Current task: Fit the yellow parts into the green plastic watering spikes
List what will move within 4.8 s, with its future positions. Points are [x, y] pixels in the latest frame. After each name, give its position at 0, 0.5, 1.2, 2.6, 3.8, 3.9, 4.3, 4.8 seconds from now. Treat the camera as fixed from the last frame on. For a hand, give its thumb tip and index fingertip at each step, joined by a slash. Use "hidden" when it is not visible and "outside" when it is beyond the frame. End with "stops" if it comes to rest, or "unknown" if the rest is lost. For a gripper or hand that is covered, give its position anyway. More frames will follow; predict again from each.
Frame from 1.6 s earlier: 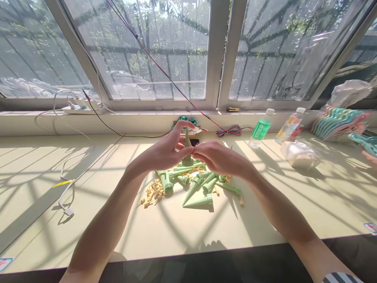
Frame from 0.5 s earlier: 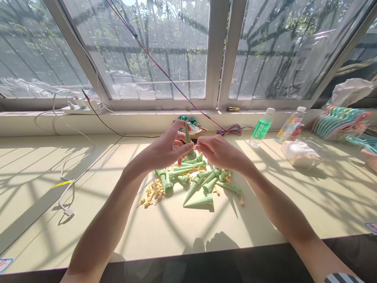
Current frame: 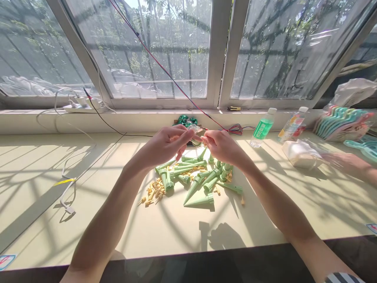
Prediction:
green plastic watering spike: [195, 138] [196, 142] [193, 141] [192, 141] [200, 136] [200, 133] [197, 142] [197, 143]
left hand: [197, 133]/[196, 149] [202, 149]/[194, 151] [202, 155]/[198, 155] [197, 143]/[188, 147] [202, 141]/[198, 135] [201, 135]/[194, 140] [198, 135]/[196, 155] [204, 143]/[193, 149]
right hand: [204, 138]/[210, 147] [203, 135]/[211, 146] [199, 134]/[209, 148] [198, 140]/[206, 151] [204, 127]/[212, 143] [205, 125]/[211, 141] [202, 132]/[207, 144] [202, 132]/[207, 144]

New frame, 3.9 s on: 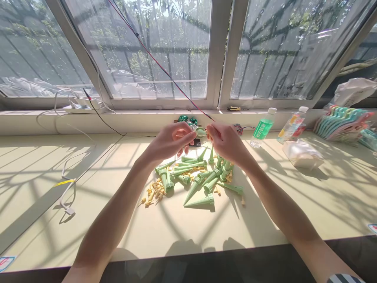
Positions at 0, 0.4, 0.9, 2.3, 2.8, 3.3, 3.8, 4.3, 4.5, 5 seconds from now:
green plastic watering spike: [200, 133] [197, 143] [197, 143] [196, 140] [194, 148] [192, 144] [192, 140] [195, 134] [197, 134] [198, 143]
left hand: [201, 135]/[194, 140] [198, 135]/[196, 156] [204, 143]/[193, 149] [199, 157]/[197, 159] [196, 148]/[192, 163] [199, 156]/[189, 164] [200, 155]/[193, 157] [203, 147]/[199, 145] [199, 137]/[193, 139] [197, 140]/[193, 158]
right hand: [205, 125]/[211, 141] [202, 132]/[207, 144] [202, 132]/[207, 144] [201, 131]/[208, 145] [197, 138]/[207, 149] [196, 140]/[205, 152] [196, 139]/[205, 151] [199, 132]/[206, 147] [201, 129]/[208, 144] [200, 134]/[206, 147]

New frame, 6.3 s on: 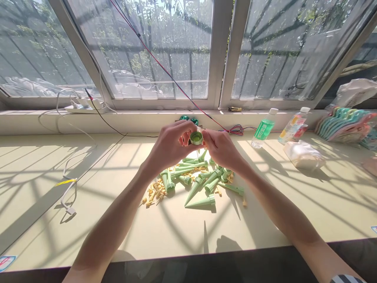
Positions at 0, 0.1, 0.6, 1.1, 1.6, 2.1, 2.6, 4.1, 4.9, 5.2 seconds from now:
left hand: [208, 146]/[197, 138] [207, 143]/[197, 135] [192, 126]/[200, 158] [196, 131]/[198, 154] [204, 147]/[198, 151] [203, 146]/[202, 143] [203, 143]/[201, 139] [199, 137]/[192, 151] [201, 141]/[194, 133] [203, 139]/[196, 130]

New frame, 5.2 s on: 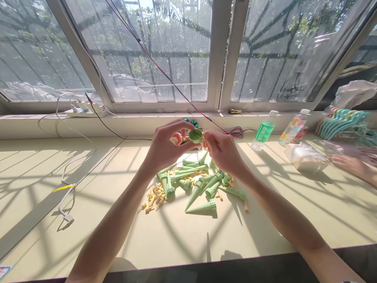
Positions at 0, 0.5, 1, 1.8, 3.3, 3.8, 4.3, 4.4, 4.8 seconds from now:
green plastic watering spike: [196, 137] [194, 140] [192, 147] [194, 137] [200, 150] [199, 142] [197, 142] stops
left hand: [203, 143]/[197, 133] [190, 126]/[195, 157] [197, 133]/[199, 157] [206, 150]/[200, 147] [203, 151]/[190, 154] [206, 147]/[193, 142] [192, 129]/[194, 163] [193, 129]/[196, 168] [194, 129]/[201, 165]

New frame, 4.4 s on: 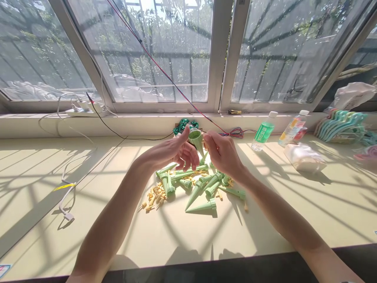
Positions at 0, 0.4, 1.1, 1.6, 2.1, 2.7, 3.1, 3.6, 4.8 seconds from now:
green plastic watering spike: [197, 141] [196, 143] [198, 144] [197, 135] [201, 141] [204, 138] [198, 147] [199, 147] [197, 154]
small yellow plastic valve: hidden hidden hidden hidden hidden [210, 138] [207, 141] [203, 143] hidden
left hand: [194, 129]/[197, 168] [195, 129]/[202, 164] [202, 146]/[197, 154] [206, 150]/[202, 143] [208, 150]/[207, 142] [200, 136]/[197, 141] [201, 142]/[199, 157] [205, 149]/[194, 154] [204, 147]/[205, 140]
right hand: [205, 134]/[209, 148] [205, 137]/[211, 150] [204, 136]/[209, 150] [204, 134]/[210, 149] [205, 131]/[212, 149] [211, 127]/[215, 144] [204, 136]/[209, 150] [204, 133]/[208, 150] [196, 139]/[205, 156]

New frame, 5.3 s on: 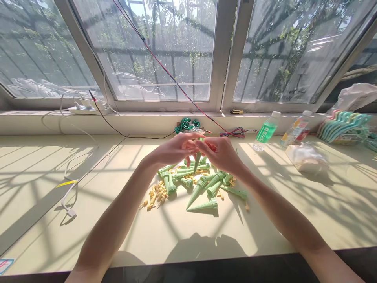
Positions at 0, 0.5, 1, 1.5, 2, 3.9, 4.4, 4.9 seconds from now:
small yellow plastic valve: [200, 149] [200, 151] [200, 152] [198, 150] [198, 149] [211, 154] stops
left hand: [205, 150]/[208, 141] [205, 152]/[210, 145] [203, 156]/[214, 144] stops

